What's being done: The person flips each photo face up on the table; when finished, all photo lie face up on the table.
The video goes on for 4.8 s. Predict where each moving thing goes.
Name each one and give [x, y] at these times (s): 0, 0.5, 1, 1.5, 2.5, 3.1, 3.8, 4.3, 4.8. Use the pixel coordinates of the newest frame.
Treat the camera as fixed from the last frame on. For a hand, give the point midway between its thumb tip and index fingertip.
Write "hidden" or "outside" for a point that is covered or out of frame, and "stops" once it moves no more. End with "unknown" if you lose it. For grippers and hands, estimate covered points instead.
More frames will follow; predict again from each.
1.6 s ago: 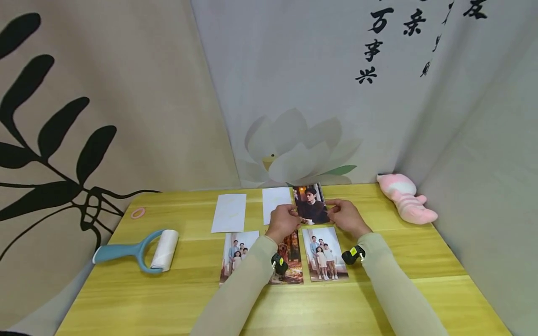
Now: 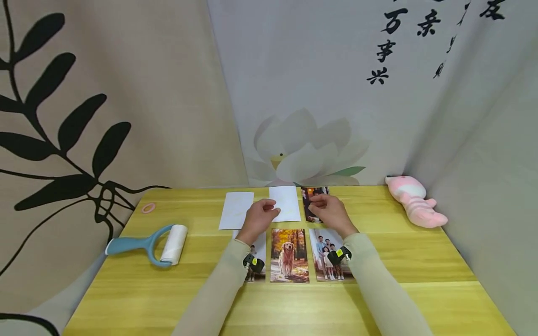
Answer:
close-up portrait photo of man: [285, 203] [285, 203] [284, 204] [284, 203] [281, 201] [282, 198] [287, 193] [286, 191] [286, 189]
left hand: [272, 206] [266, 207] [267, 206] [268, 207] [267, 206] [272, 200] [286, 198] [289, 201] [282, 199]
right hand: [304, 204] [287, 202] [282, 205] [281, 210] [279, 210] [278, 203] [281, 194] [281, 197] [284, 198]

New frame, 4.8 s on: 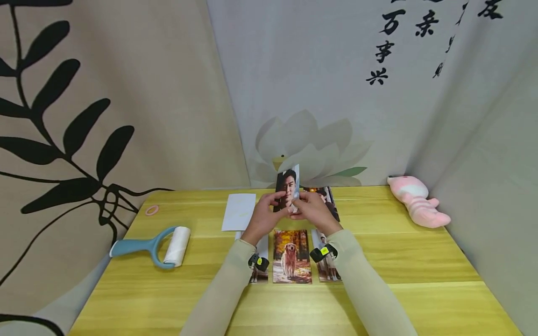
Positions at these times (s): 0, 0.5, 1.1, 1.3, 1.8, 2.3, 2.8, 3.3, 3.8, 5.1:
close-up portrait photo of man: [288, 189] [289, 189] [286, 191] [285, 193] [285, 198] [285, 203] stops
left hand: [284, 200] [275, 199] [267, 201] [267, 203] [267, 207] [268, 209] [268, 213] [266, 210] [252, 210] [221, 214]
right hand: [286, 199] [288, 198] [291, 197] [292, 198] [295, 204] [296, 210] [295, 211] [292, 210] [272, 211] [241, 216]

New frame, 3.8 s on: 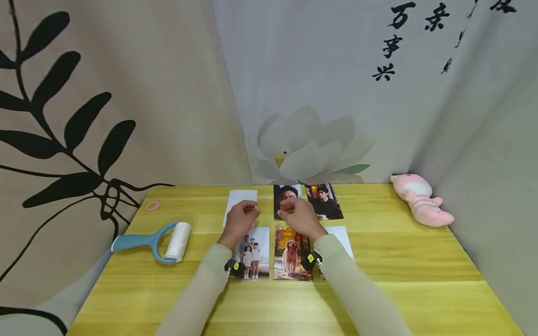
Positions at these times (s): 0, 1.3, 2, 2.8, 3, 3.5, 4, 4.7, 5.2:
golden retriever photo: [240, 204] [242, 207] [245, 207] [242, 203] [243, 198] [246, 196] [254, 194] [260, 196] [261, 198]
left hand: [254, 207] [223, 210] [226, 207] [227, 203] [229, 199] [242, 195] [256, 199] [264, 203] [251, 202]
right hand: [274, 208] [243, 213] [243, 214] [242, 212] [242, 208] [244, 200] [252, 197] [262, 203] [267, 201]

